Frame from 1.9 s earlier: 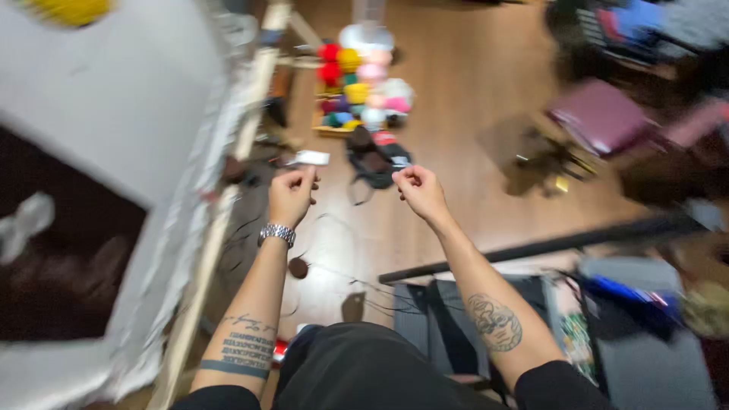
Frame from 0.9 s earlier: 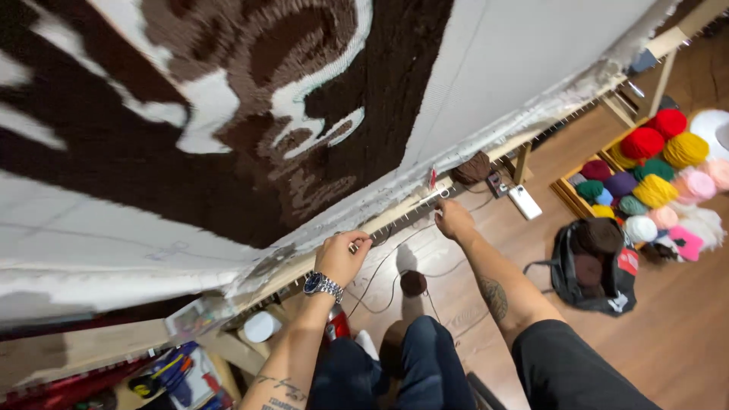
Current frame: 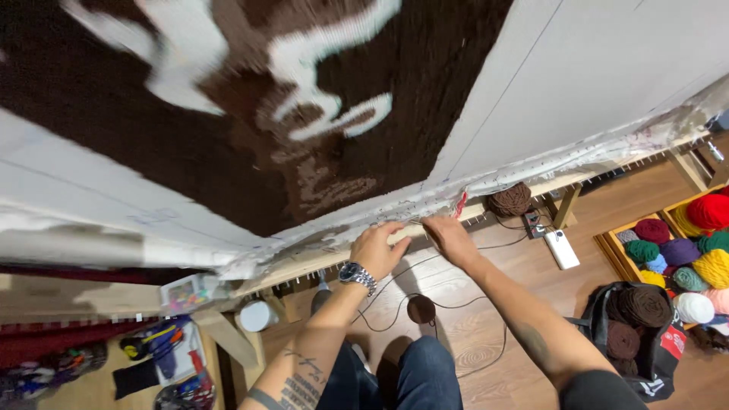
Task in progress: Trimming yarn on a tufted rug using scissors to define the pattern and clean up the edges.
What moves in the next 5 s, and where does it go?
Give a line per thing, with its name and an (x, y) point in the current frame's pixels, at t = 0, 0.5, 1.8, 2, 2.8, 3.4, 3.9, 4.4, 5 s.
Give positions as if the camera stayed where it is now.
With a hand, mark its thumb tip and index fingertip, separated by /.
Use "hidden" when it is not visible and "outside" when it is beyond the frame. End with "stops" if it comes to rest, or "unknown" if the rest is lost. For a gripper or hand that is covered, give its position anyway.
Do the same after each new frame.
small silver metal scissors: (465, 225) (470, 240) hidden hidden hidden hidden hidden hidden hidden
left hand: (410, 241)/(406, 230) (456, 153)/(453, 157) unknown
right hand: (428, 233)/(422, 226) (506, 194)/(470, 177) unknown

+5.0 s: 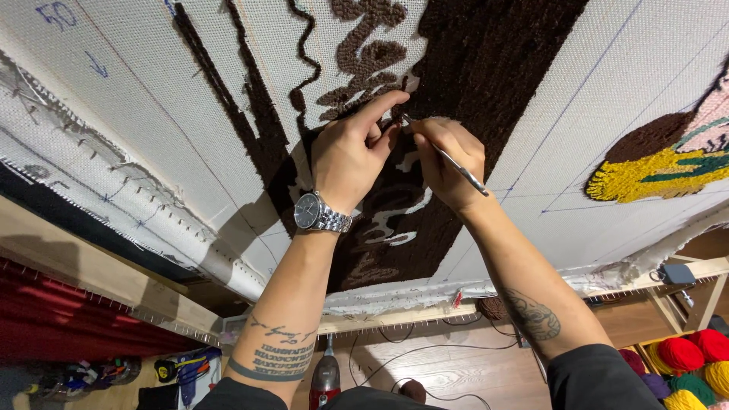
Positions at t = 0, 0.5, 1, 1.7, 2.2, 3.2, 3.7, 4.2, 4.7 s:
small silver metal scissors: (450, 159) (451, 158) (450, 157) (470, 169) (483, 193) (454, 198) (447, 209) (440, 213) (449, 212)
left hand: (394, 132)/(408, 98) (395, 132)/(409, 101) (393, 130)/(407, 96) (399, 156)/(407, 100) (413, 155)/(399, 151) (379, 166)/(385, 106) (356, 157)/(379, 100) (389, 182)/(378, 148) (391, 181)/(387, 180)
right hand: (414, 132)/(408, 124) (419, 136)/(413, 126) (417, 134)/(414, 124) (444, 151)/(431, 138) (457, 173)/(444, 165) (428, 178)/(418, 171) (424, 197)/(418, 188) (416, 199)/(407, 190) (426, 195)/(418, 184)

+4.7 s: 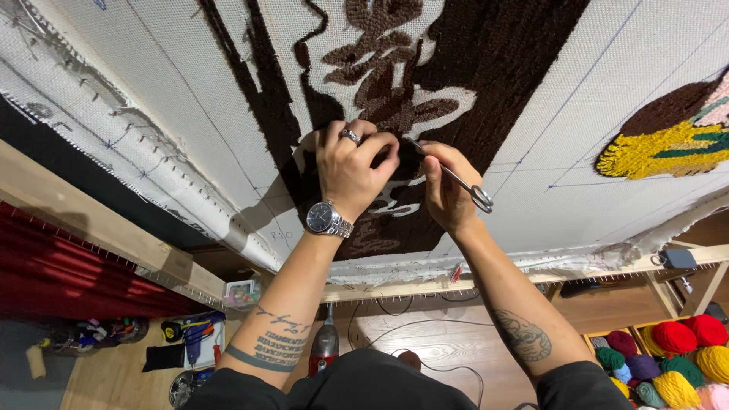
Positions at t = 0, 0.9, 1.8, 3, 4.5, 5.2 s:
small silver metal scissors: (453, 177) (434, 167) (439, 170) (435, 164) (436, 160) (437, 156)
left hand: (396, 145)/(392, 143) (391, 140)/(407, 111) (393, 134)/(407, 110) (392, 130)/(404, 109) stops
right hand: (431, 159)/(424, 147) (412, 142)/(412, 134) (417, 147)/(412, 139) (412, 138)/(410, 132) (408, 134)/(407, 127) (409, 130)/(410, 125)

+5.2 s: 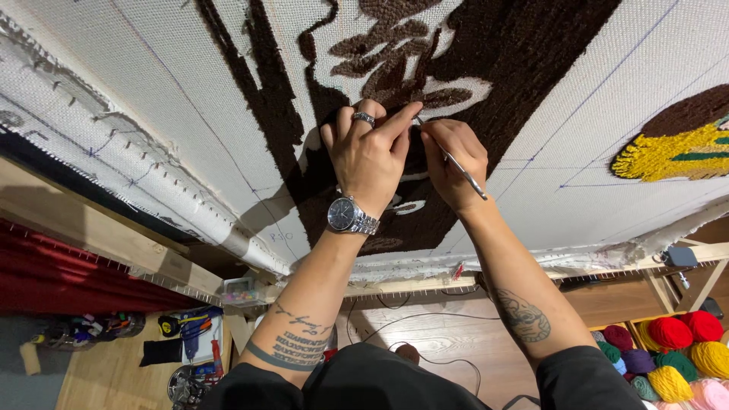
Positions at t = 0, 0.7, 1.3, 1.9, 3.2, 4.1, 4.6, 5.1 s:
left hand: (405, 126)/(418, 111) (410, 124)/(418, 110) (401, 137)/(415, 109) (400, 138)/(415, 110) (396, 141)/(415, 109) (392, 141)/(415, 109) (399, 132)/(413, 110) (388, 145)/(413, 107)

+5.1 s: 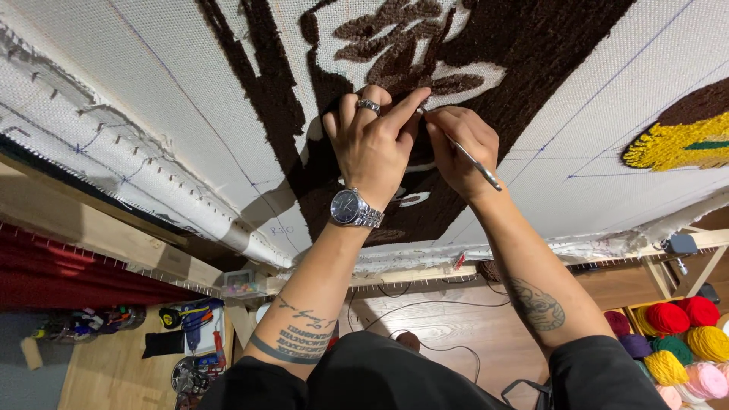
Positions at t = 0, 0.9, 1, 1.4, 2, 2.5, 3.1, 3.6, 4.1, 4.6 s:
small silver metal scissors: (465, 151) (454, 156) (452, 156) (464, 155) (456, 151) (462, 156) (472, 154) (474, 159) (472, 157) (504, 185)
left hand: (396, 134)/(423, 93) (400, 132)/(423, 96) (399, 133)/(422, 96) (410, 119)/(426, 98) (396, 134)/(423, 96) (399, 131)/(424, 97) (408, 131)/(425, 98) (416, 129)/(427, 102) (410, 141)/(430, 99) (410, 148)/(430, 109)
right hand: (428, 122)/(428, 115) (420, 121)/(422, 116) (420, 119)/(422, 116) (432, 128)/(428, 120) (422, 118)/(424, 114) (427, 123)/(427, 118) (440, 126)/(434, 118) (440, 132)/(436, 124) (436, 129)/(434, 121) (473, 159)/(459, 151)

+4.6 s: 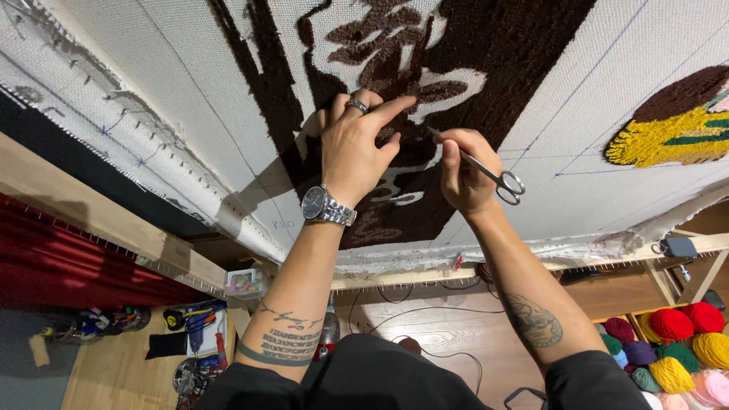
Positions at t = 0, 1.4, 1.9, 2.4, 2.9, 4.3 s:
small silver metal scissors: (478, 166) (480, 178) (474, 178) (450, 163) (444, 156) (443, 151)
left hand: (396, 138)/(412, 101) (418, 181)/(427, 138) (414, 180)/(413, 141) (399, 129)/(398, 98) (396, 138)/(404, 106) (393, 138)/(403, 106)
right hand: (450, 143)/(438, 137) (452, 155)/(444, 149) (445, 155)/(440, 145) (418, 136)/(414, 128) (410, 126)/(411, 117) (408, 121)/(409, 115)

